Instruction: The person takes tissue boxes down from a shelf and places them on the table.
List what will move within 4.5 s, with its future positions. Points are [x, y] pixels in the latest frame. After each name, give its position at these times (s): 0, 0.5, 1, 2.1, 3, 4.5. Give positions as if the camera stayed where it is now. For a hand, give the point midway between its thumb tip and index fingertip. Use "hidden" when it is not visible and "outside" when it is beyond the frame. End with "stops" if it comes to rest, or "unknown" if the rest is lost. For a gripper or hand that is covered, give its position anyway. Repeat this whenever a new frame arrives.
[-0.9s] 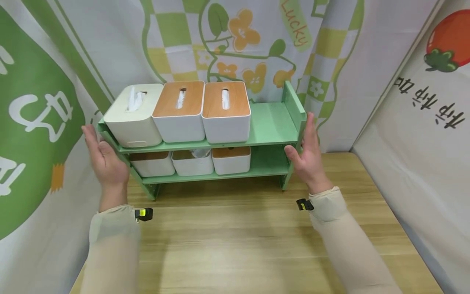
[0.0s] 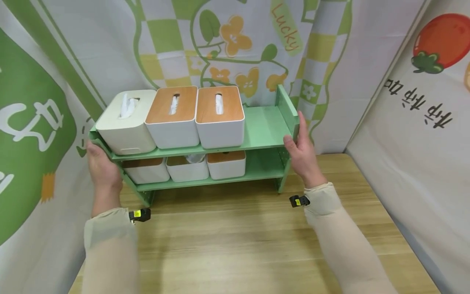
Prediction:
green two-tier shelf: [204, 151] [205, 152] [212, 152] [235, 150] [247, 148] [247, 148]
left hand: [91, 136] [87, 139] [96, 137] [124, 133] [141, 130] [140, 115]
right hand: [284, 123] [281, 128] [289, 130] [312, 127] [325, 124] [324, 122]

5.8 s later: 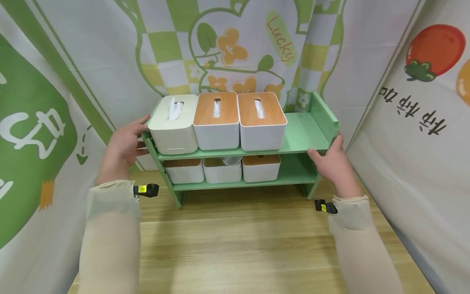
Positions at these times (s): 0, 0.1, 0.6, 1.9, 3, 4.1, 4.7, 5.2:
white tissue box with wooden lid: [261, 121] [261, 121] [261, 121] [260, 126] [263, 133] [264, 134] [267, 136] [268, 138]
right hand: [317, 139] [315, 144] [289, 132] [265, 132] [268, 139] [281, 142] [281, 139] [281, 136]

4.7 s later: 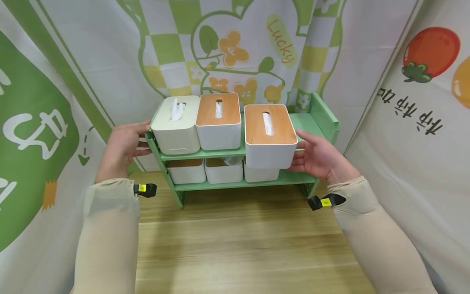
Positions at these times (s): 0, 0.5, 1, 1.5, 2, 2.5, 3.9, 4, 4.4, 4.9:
white tissue box with wooden lid: [270, 136] [272, 138] [272, 137] [276, 138] [276, 144] [274, 152] [265, 186] [264, 189] [263, 196] [263, 208]
right hand: [282, 139] [282, 136] [281, 133] [285, 138] [287, 144] [286, 151] [275, 182] [274, 185] [272, 192] [271, 202]

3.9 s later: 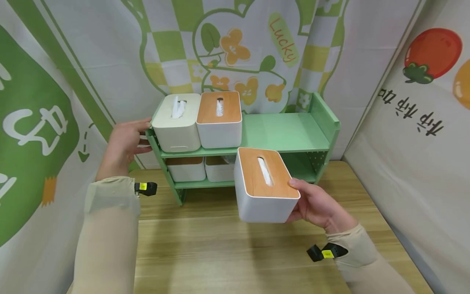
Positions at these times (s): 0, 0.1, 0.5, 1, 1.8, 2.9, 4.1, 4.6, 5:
white tissue box with wooden lid: [265, 185] [265, 188] [263, 195] [263, 207] [257, 225] [258, 229] [258, 228] [265, 226] [268, 226]
right hand: [276, 181] [275, 184] [272, 191] [271, 201] [266, 215] [265, 225] [235, 243] [240, 240] [244, 241]

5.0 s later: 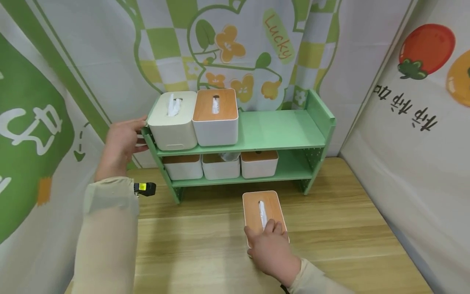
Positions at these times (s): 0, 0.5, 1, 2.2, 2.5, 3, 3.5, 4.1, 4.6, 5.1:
white tissue box with wooden lid: [265, 223] [272, 224] [282, 222] [307, 213] [314, 212] [323, 213] [333, 212] [345, 210] [354, 208] [358, 206]
right hand: [242, 238] [247, 237] [258, 232] [284, 221] [289, 218] [302, 217] [312, 215] [325, 212] [334, 209] [337, 207]

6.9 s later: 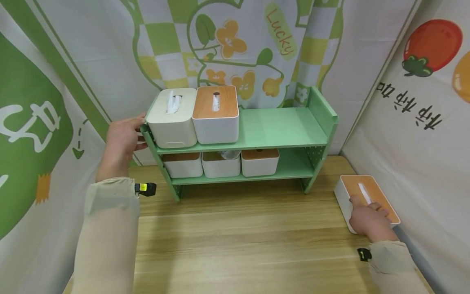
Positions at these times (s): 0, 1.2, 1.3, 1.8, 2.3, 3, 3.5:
right hand: [345, 205] [332, 195] [325, 193] [286, 178] [265, 163] [244, 151] [222, 138]

